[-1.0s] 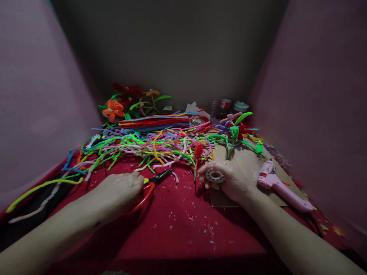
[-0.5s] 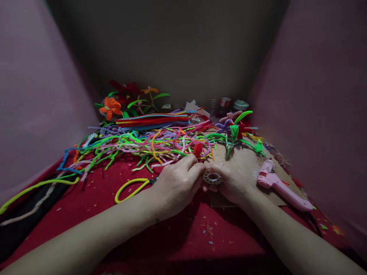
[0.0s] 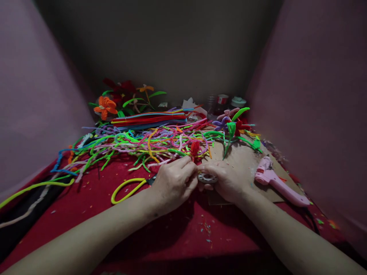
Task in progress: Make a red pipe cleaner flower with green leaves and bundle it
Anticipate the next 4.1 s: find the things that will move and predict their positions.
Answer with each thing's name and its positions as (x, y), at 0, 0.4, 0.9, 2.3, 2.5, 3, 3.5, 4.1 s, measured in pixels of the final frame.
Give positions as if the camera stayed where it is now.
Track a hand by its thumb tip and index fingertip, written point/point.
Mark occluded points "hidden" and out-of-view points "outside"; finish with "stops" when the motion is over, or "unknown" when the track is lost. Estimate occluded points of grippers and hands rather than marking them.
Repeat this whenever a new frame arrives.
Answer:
tape roll with white perforated core: (207, 178) (210, 173) (217, 179) (225, 178) stops
red pipe cleaner bud with green leaf: (195, 151) (194, 152) (194, 152) (180, 134) (183, 137) (170, 125) (167, 123) (174, 120)
purple and red pipe cleaner flower bunch: (228, 128) (228, 128) (228, 128) (228, 128) (227, 127) (209, 112) (195, 125) (194, 132)
left hand: (196, 175)/(196, 178) (198, 176)/(190, 180) (196, 168)/(189, 177) (192, 156)/(191, 166) (193, 158)/(192, 168) (186, 151)/(188, 151) (183, 150)/(185, 155) (188, 156)/(191, 159)
right hand: (201, 170)/(199, 181) (203, 170)/(198, 170) (210, 180)/(208, 180) (219, 142)/(225, 144) (226, 134)/(224, 136) (202, 141)/(206, 140) (192, 157)/(190, 159) (193, 160)/(189, 162)

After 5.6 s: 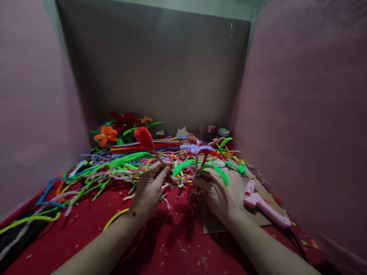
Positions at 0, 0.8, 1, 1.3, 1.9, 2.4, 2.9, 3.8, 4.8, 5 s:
red pipe cleaner bud with green leaf: (148, 144) (171, 145) (159, 148) (153, 147) (183, 153) (192, 157) (200, 160) (197, 156) (203, 153) (204, 152)
purple and red pipe cleaner flower bunch: (200, 156) (188, 171) (184, 178) (184, 179) (178, 176) (181, 186) (198, 177) (197, 173) (199, 167) (200, 166)
left hand: (174, 169)/(174, 167) (182, 177)/(184, 182) (184, 178)/(187, 177) (183, 182)/(181, 181) (182, 186)/(182, 197) unknown
right hand: (196, 180)/(194, 182) (188, 191)/(182, 192) (188, 194)/(182, 197) (187, 188)/(181, 188) (188, 192)/(184, 189) (192, 194)/(186, 195) (194, 196)/(185, 199) (188, 192)/(180, 190) (189, 188)/(183, 190) (192, 186)/(186, 186)

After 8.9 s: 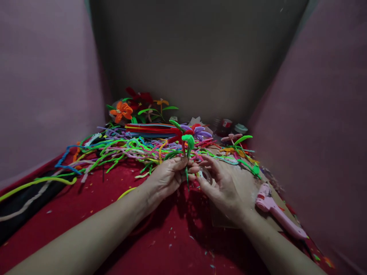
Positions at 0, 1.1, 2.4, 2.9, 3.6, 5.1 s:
tape roll with white perforated core: (205, 176) (214, 189) hidden hidden hidden hidden
red pipe cleaner bud with green leaf: (188, 134) (213, 129) (221, 147) (222, 148) (227, 151) (236, 150)
purple and red pipe cleaner flower bunch: (189, 137) (203, 141) (214, 154) (215, 155) (218, 159) (222, 153)
left hand: (189, 159)/(194, 162) (199, 166)/(200, 172) (205, 179)/(205, 188) (204, 181)/(204, 189) (205, 173)/(203, 182) (202, 182)/(208, 175)
right hand: (200, 177)/(201, 156) (205, 182)/(202, 181) (202, 178)/(211, 186) (209, 175)/(206, 184) (205, 170)/(203, 181) (206, 173)/(204, 173)

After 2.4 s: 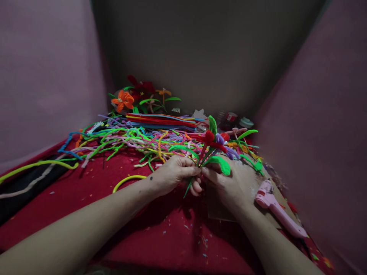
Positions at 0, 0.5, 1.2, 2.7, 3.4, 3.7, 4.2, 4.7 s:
red pipe cleaner bud with green leaf: (221, 140) (222, 141) (228, 144) (237, 144) (230, 134) (231, 132) (223, 134) (232, 136)
purple and red pipe cleaner flower bunch: (213, 147) (214, 148) (217, 152) (222, 146) (215, 140) (216, 140) (215, 148) (221, 148)
left hand: (202, 172)/(201, 181) (202, 174)/(200, 182) (203, 166)/(200, 175) (199, 175)/(206, 168) (202, 165)/(198, 168) (202, 164)/(198, 167) (201, 172)/(203, 174) (199, 173)/(203, 176)
right hand: (198, 171)/(207, 178) (206, 168)/(202, 177) (202, 163)/(199, 174) (203, 166)/(202, 166) (202, 168)/(194, 162) (204, 165)/(198, 163) (203, 169)/(199, 168) (205, 168)/(202, 161)

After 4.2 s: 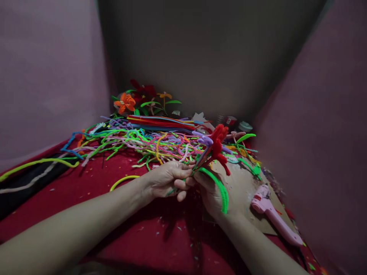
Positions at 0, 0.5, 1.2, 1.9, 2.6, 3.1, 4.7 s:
red pipe cleaner bud with green leaf: (217, 137) (226, 139) (217, 131) (226, 139) (231, 146) (219, 132) (220, 135)
purple and red pipe cleaner flower bunch: (210, 150) (216, 151) (210, 144) (215, 148) (214, 148) (206, 142) (212, 148)
left hand: (195, 174)/(197, 176) (194, 175)/(197, 178) (198, 167)/(194, 173) (200, 172)/(199, 176) (196, 168)/(192, 176) (199, 169)/(196, 173) (204, 177)/(202, 183)
right hand: (196, 171)/(193, 170) (199, 170)/(197, 163) (202, 167)/(196, 163) unknown

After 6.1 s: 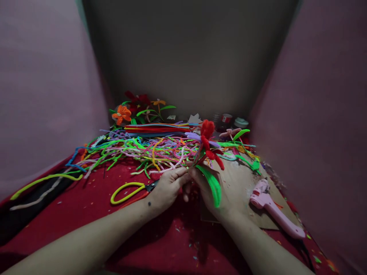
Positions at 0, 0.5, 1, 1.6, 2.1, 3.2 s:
red pipe cleaner bud with green leaf: (206, 132) (208, 132) (208, 137) (206, 136) (212, 138) (209, 136)
left hand: (192, 174)/(193, 187) (192, 179)/(188, 190) (192, 172)/(189, 183) (189, 173)/(187, 177) (193, 174)/(192, 180) (192, 174)/(193, 185)
right hand: (190, 170)/(186, 174) (195, 172)/(192, 175) (190, 169)/(186, 181) (193, 167)/(191, 174) (192, 167)/(189, 173) (189, 168)/(188, 184)

